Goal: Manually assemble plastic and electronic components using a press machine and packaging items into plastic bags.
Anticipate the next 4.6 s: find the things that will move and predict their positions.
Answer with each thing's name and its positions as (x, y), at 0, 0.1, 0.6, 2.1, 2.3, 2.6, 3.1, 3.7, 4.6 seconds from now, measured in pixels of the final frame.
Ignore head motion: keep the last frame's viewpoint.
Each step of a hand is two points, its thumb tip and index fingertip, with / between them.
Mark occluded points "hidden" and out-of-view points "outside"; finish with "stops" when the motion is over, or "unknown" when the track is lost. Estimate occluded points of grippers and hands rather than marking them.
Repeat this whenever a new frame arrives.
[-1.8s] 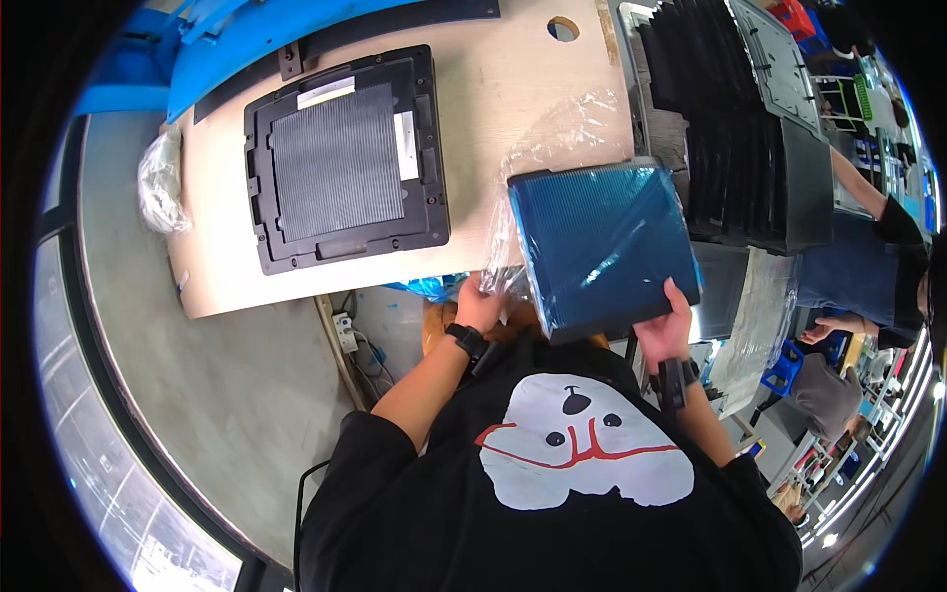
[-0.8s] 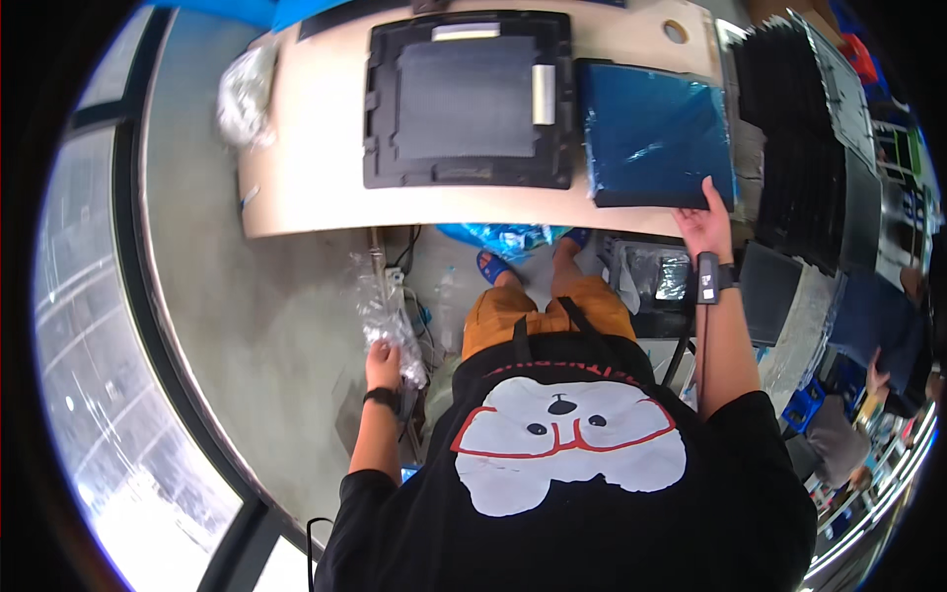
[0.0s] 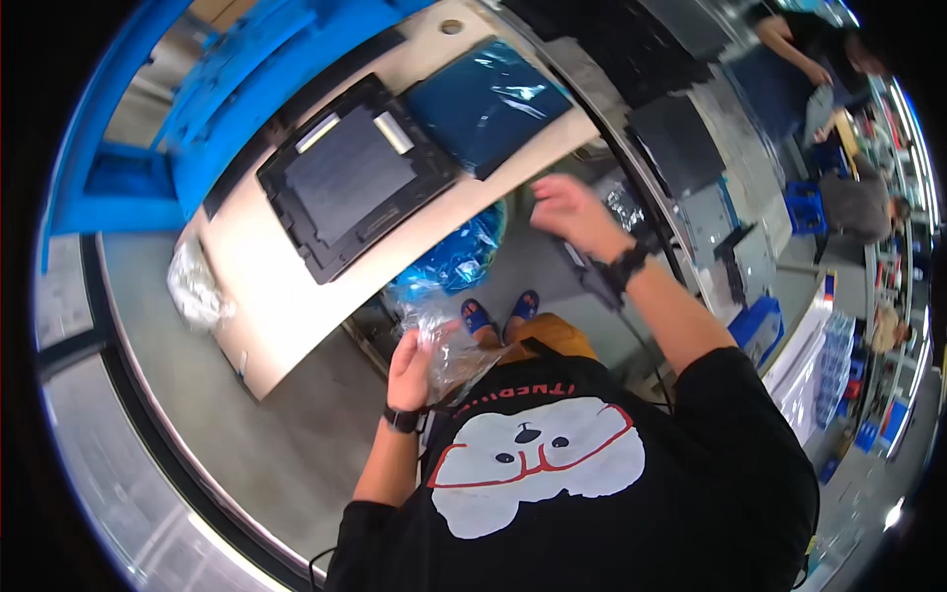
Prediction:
clear plastic wrap: (448, 343) (502, 321) (625, 296) (551, 426) (549, 428) (527, 440) (662, 309) (645, 267) (667, 232)
left hand: (427, 344)/(438, 336) (469, 296)/(489, 286) (601, 299)/(613, 268) (462, 327)/(461, 320) (474, 342)/(473, 338) (461, 334)/(456, 327) (477, 296)/(472, 293) (657, 271)/(661, 247) (658, 216)/(673, 222)
right hand: (556, 192)/(561, 181) (545, 312)/(541, 235) (642, 315)/(653, 296) (540, 419)/(548, 432) (533, 436)/(538, 437) (504, 431)/(505, 435) (670, 332)/(665, 324) (686, 333)/(711, 292) (714, 337)/(712, 331)

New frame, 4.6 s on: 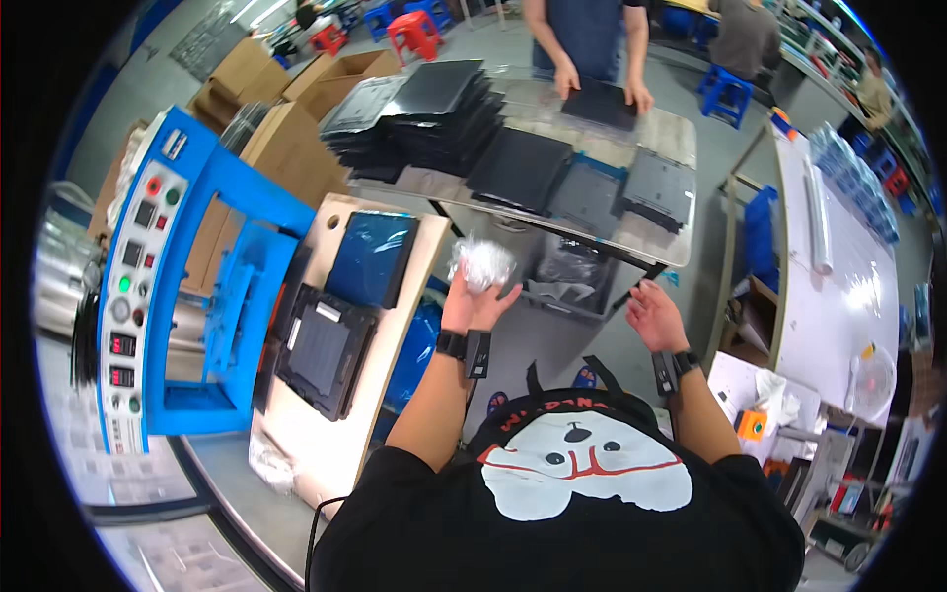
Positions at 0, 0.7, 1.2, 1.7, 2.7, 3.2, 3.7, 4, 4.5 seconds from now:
clear plastic wrap: (482, 263) (604, 255) (592, 298) (543, 317) (428, 370) hidden hidden hidden hidden
blue protective film: hidden hidden hidden hidden hidden (378, 272) (378, 272) (378, 275) (321, 343)
left hand: (460, 261)/(483, 253) (584, 256)/(593, 254) (554, 294)/(578, 291) (505, 307)/(538, 308) (433, 377)/(422, 373) (452, 413)/(445, 411) (398, 255)/(386, 247) (396, 262)/(393, 261) (297, 352)/(297, 354)
right hand: (641, 289)/(641, 285) (494, 374)/(489, 393) (637, 485)/(638, 488) (520, 433)/(525, 406) (591, 463)/(594, 459) (564, 363)/(566, 358) (439, 288)/(436, 280) (427, 275)/(417, 271) (417, 285)/(395, 274)

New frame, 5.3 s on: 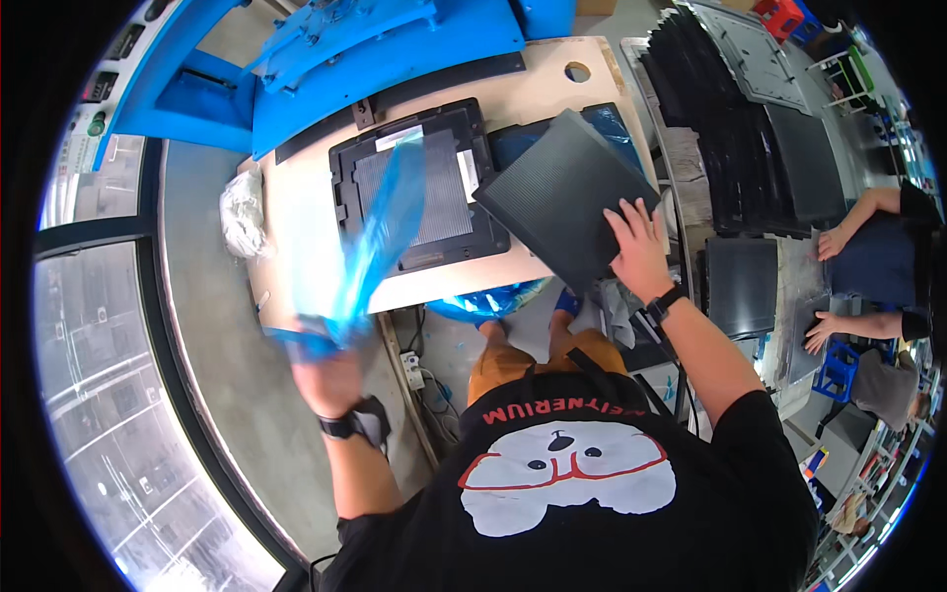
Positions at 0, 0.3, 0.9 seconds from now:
blue protective film: (367, 252) (483, 304) (499, 308)
black ribbed panel: (567, 200) (606, 194) (512, 110)
left hand: (310, 339)/(307, 322) (481, 342)/(475, 337) (476, 295)/(470, 279)
right hand: (620, 250)/(607, 212) (664, 207)/(657, 194) (534, 82)/(518, 35)

